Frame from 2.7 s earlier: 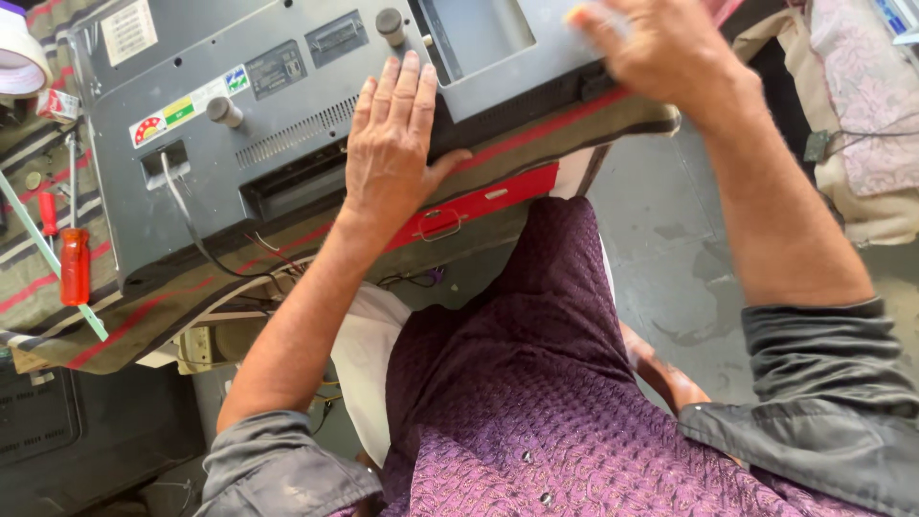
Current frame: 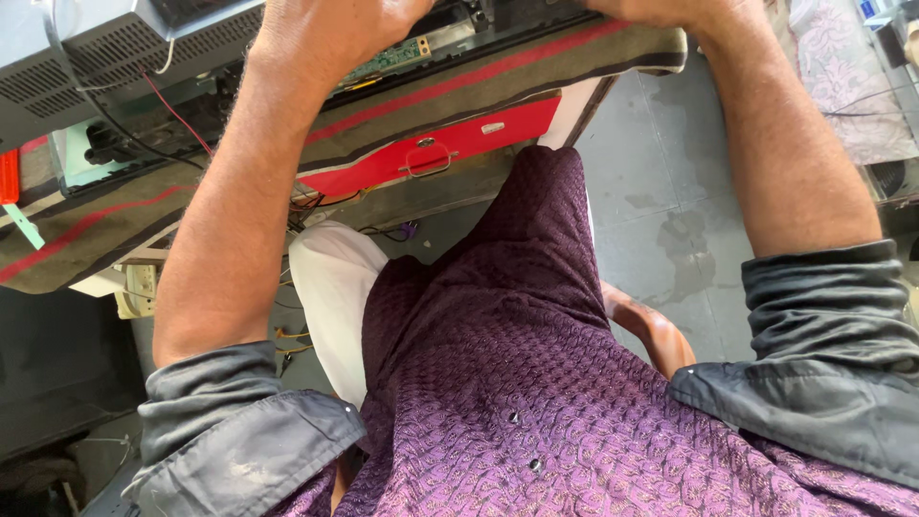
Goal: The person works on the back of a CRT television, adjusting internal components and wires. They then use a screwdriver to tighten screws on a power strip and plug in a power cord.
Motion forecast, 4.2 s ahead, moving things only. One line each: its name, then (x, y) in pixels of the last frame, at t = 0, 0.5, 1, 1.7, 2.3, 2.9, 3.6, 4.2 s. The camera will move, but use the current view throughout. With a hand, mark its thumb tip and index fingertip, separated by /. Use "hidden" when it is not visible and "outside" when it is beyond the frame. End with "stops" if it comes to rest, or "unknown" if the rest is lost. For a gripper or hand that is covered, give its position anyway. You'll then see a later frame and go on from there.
grey television back cover: hidden hidden (219, 19) outside outside outside outside outside

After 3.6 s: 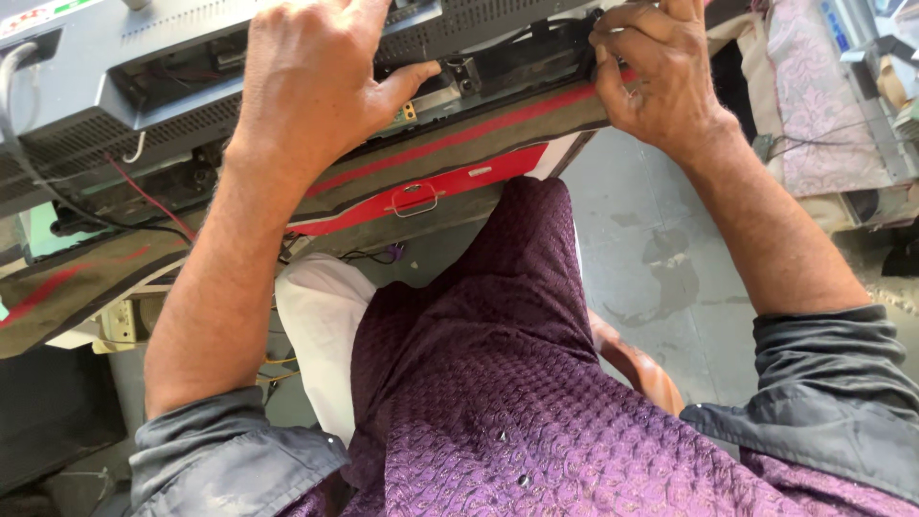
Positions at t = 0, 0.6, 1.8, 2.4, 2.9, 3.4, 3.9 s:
grey television back cover: (223, 50) (232, 73) (281, 78) (335, 86) (325, 92) (318, 92) (293, 87)
left hand: (419, 75)/(381, 12) (422, 93)/(387, 11) (434, 122)/(400, 34) (100, 144)/(57, 111) (76, 234)/(13, 220) (115, 238)/(3, 206) (100, 228)/outside
right hand: (617, 55)/(603, 52) outside (642, 9)/(657, 26) (504, 72)/(555, 35) (471, 86)/(489, 12) (481, 96)/(482, 13) (488, 85)/(497, 10)

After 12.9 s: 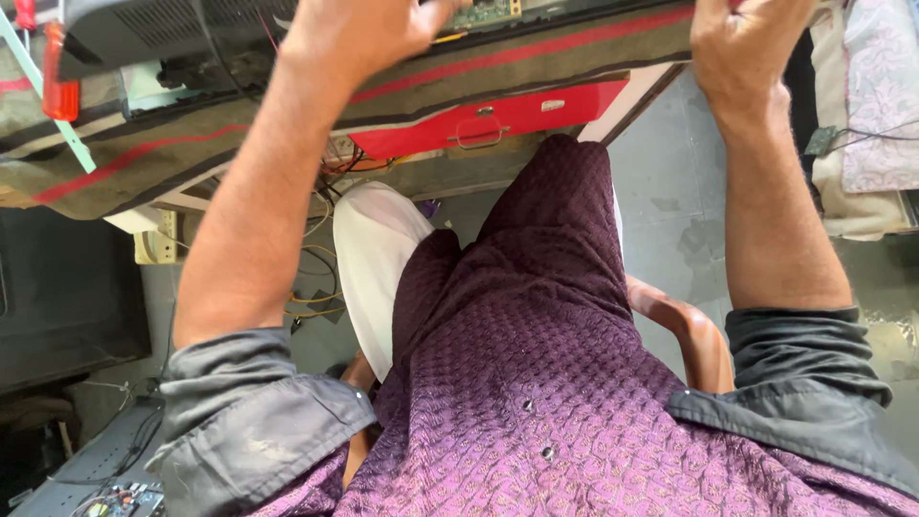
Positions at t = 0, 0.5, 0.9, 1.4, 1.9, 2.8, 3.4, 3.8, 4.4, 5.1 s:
grey television back cover: hidden (309, 29) outside outside outside outside outside stops

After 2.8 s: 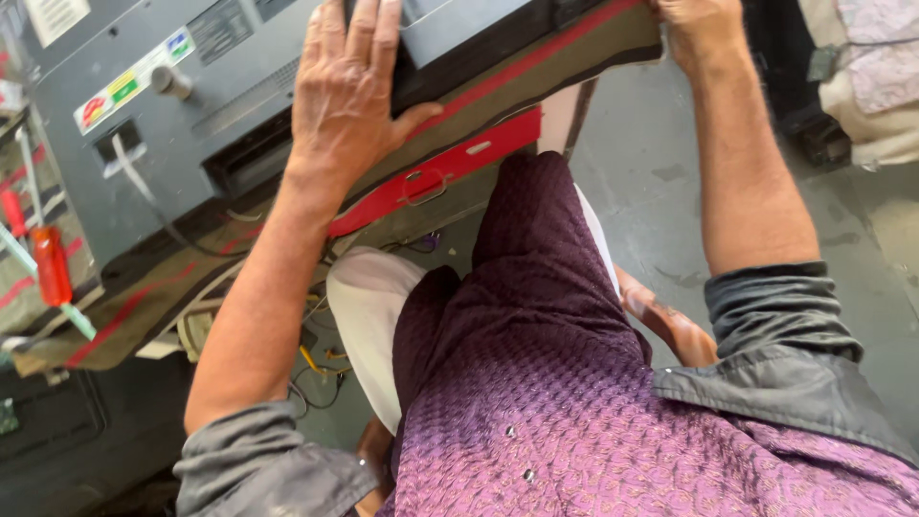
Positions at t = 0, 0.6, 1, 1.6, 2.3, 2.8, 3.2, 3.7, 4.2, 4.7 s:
grey television back cover: (273, 93) (37, 186) stops
black power cord: (179, 237) (179, 237) (179, 237) (179, 237) (179, 237) (179, 237) (179, 237) (179, 237) (234, 215) (300, 207)
thin red wire: hidden hidden hidden hidden (290, 157) (231, 186) stops
left hand: (440, 112)/outside (394, 152)/(321, 92) (383, 177)/(333, 148) (298, 149)/(275, 172) (308, 169)/(326, 191) (147, 260)/(137, 253) (157, 197)/(95, 195) (166, 203)/(115, 194) (253, 248)/(250, 244) (331, 247)/(323, 243)

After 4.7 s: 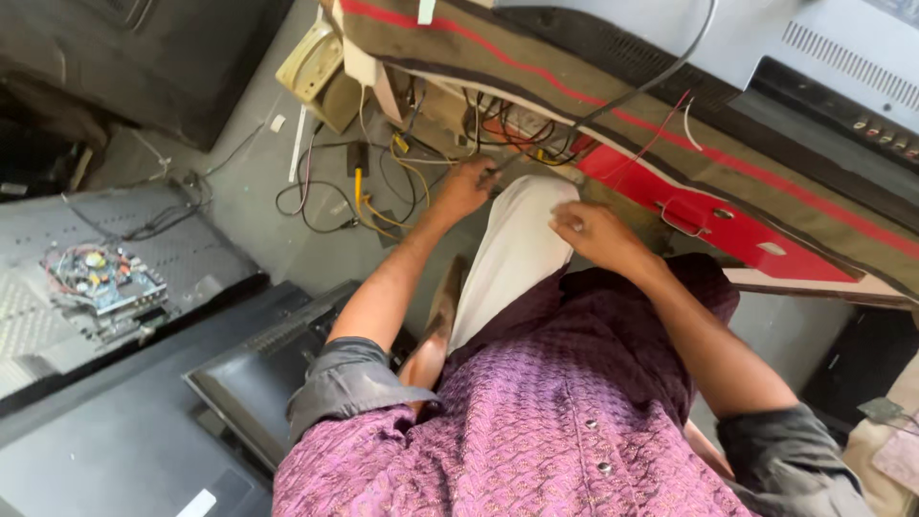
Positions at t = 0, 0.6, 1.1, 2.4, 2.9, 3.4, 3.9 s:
black power cord: (553, 136) (423, 137) (527, 266) (439, 215) (490, 225) (452, 211) (451, 192)
left hand: (504, 169)/(499, 158) (359, 191)/(394, 200) (337, 212)/(353, 202) (127, 68)/(142, 65) (262, 128)/(258, 127) (347, 106)/(362, 97) (332, 89)/(334, 87)
right hand: (551, 226)/(553, 212) (418, 236)/(423, 232) (404, 246)/(392, 273) (354, 226)/(346, 192) (363, 147)/(368, 153) (365, 134)/(373, 136) (417, 23)/outside

